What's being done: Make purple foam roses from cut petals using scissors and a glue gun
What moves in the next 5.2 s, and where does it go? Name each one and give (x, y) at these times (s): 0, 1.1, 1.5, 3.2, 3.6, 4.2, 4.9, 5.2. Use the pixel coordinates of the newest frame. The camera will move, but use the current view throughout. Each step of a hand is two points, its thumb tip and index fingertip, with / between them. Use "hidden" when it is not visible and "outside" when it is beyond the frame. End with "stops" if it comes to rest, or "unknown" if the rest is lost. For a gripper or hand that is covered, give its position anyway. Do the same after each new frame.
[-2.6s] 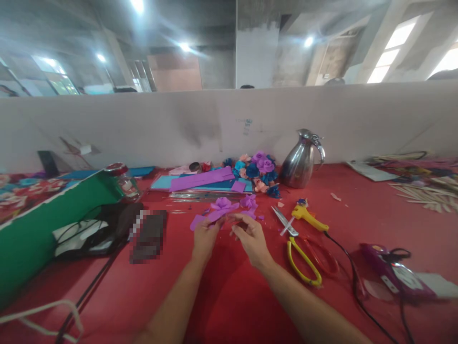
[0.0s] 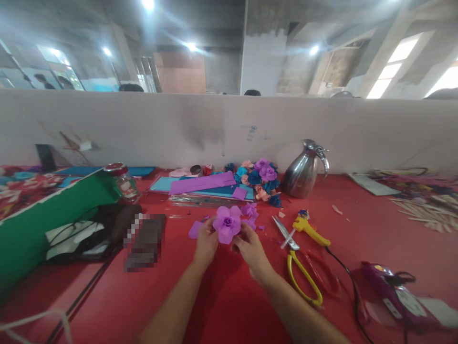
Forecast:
purple foam rose: (228, 224) (183, 206) (196, 205) (204, 211) (203, 212) (204, 216) stops
purple foam petal: hidden (213, 234) (213, 234) (222, 224) stops
left hand: (229, 227)/(228, 221) (193, 216)/(187, 216) (204, 217)/(199, 214) (211, 221)/(208, 221) (216, 223)/(210, 222) (216, 221)/(206, 233) (221, 224)/(206, 235) (220, 223)/(210, 230)
right hand: (231, 236)/(231, 229) (216, 250)/(217, 244) (239, 234)/(235, 228) (226, 227)/(228, 228) (226, 226)/(227, 231) (228, 223)/(228, 231) (230, 221)/(231, 231) (231, 220)/(231, 219)

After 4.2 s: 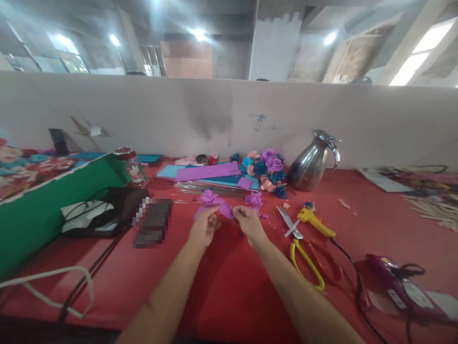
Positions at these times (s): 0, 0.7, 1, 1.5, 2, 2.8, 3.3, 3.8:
purple foam rose: (209, 200) (208, 201) (208, 201) (209, 201) (208, 202) (200, 200) (208, 204) (226, 213)
purple foam petal: (226, 210) (228, 209) (228, 208) (228, 210) (232, 207) (226, 204) (233, 208) (242, 241)
left hand: (221, 206)/(210, 217) (225, 208)/(211, 218) (225, 208)/(214, 214) (224, 207)/(215, 214) (227, 210)/(217, 215) (221, 206)/(214, 209) (229, 211)/(221, 211) (239, 232)/(230, 231)
right hand: (232, 208)/(232, 216) (234, 206)/(234, 216) (235, 206)/(235, 205) (234, 206)/(234, 210) (238, 205)/(236, 210) (245, 202)/(244, 202) (231, 210)/(233, 203) unknown

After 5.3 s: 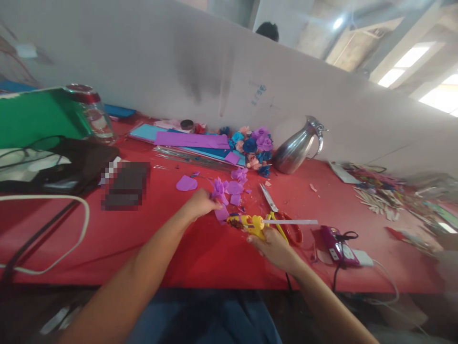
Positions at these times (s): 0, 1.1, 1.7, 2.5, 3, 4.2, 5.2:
purple foam rose: (220, 192) hidden (216, 174) (208, 170) (201, 172) (212, 179) (211, 179)
purple foam petal: (222, 214) hidden (231, 184) (244, 179) (240, 179) (242, 176) (240, 182)
yellow glue gun: (253, 226) (292, 197) stops
right hand: (247, 237)/(257, 245) (293, 196)/(290, 194) (237, 182)/(236, 190) (251, 175)/(246, 179) (246, 175)/(242, 181) (246, 175)/(237, 180) (243, 176)/(236, 185)

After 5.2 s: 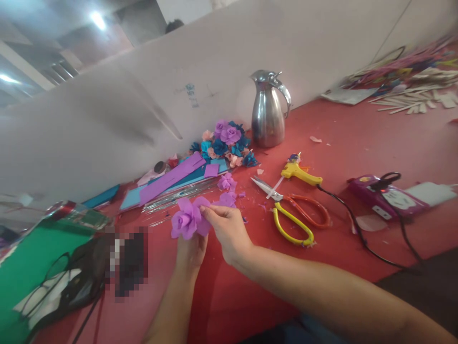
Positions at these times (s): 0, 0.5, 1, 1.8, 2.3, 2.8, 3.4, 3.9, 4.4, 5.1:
purple foam rose: (188, 220) (192, 220) (188, 219) (193, 222) (182, 208) (199, 206) (199, 205) (200, 207) (201, 217) (189, 232)
left hand: (199, 213)/(197, 209) (199, 216)/(192, 217) (193, 219)/(190, 215) (202, 227)/(191, 222) (196, 220)/(191, 219) (203, 220)/(203, 221) (201, 222)/(205, 221) (202, 221)/(207, 217) (199, 226)/(198, 220) (195, 230)/(191, 232)
right hand: (202, 208)/(200, 221) (206, 206)/(209, 223) (209, 203)/(206, 200) (201, 220)/(196, 216) (199, 219)/(198, 215) (203, 217)/(207, 219) (200, 217)/(205, 217) (200, 220)/(202, 220) (208, 224)/(198, 215) (205, 229)/(201, 238)

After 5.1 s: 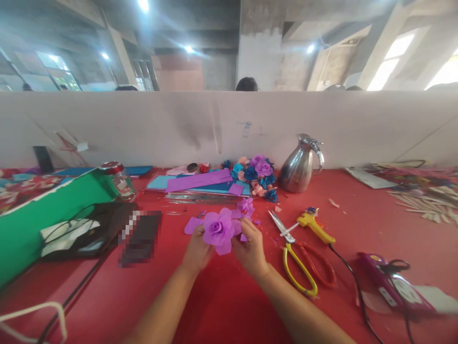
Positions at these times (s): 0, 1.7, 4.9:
purple foam rose: (218, 229) (214, 215) (195, 219)
left hand: (224, 229)/(219, 230) (221, 224)/(222, 223) (194, 226)/(197, 224)
right hand: (232, 233)/(227, 238) (232, 227)/(228, 223) outside

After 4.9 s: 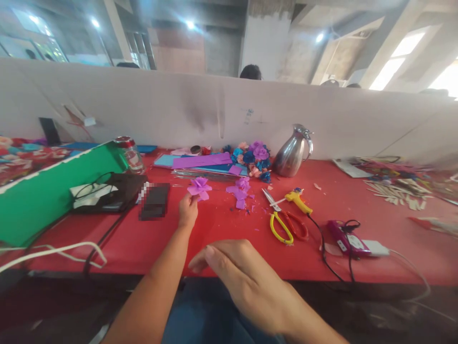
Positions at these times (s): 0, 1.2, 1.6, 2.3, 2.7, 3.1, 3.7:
purple foam rose: (200, 188) (202, 184) (205, 191) (222, 185) (223, 183) (220, 186) (223, 186)
left hand: (198, 193)/(201, 192) (200, 193)/(203, 196) (209, 196)/(211, 196) (225, 194)/(225, 195) (221, 191)/(220, 187) (223, 193)/(222, 188) (219, 190)/(218, 190)

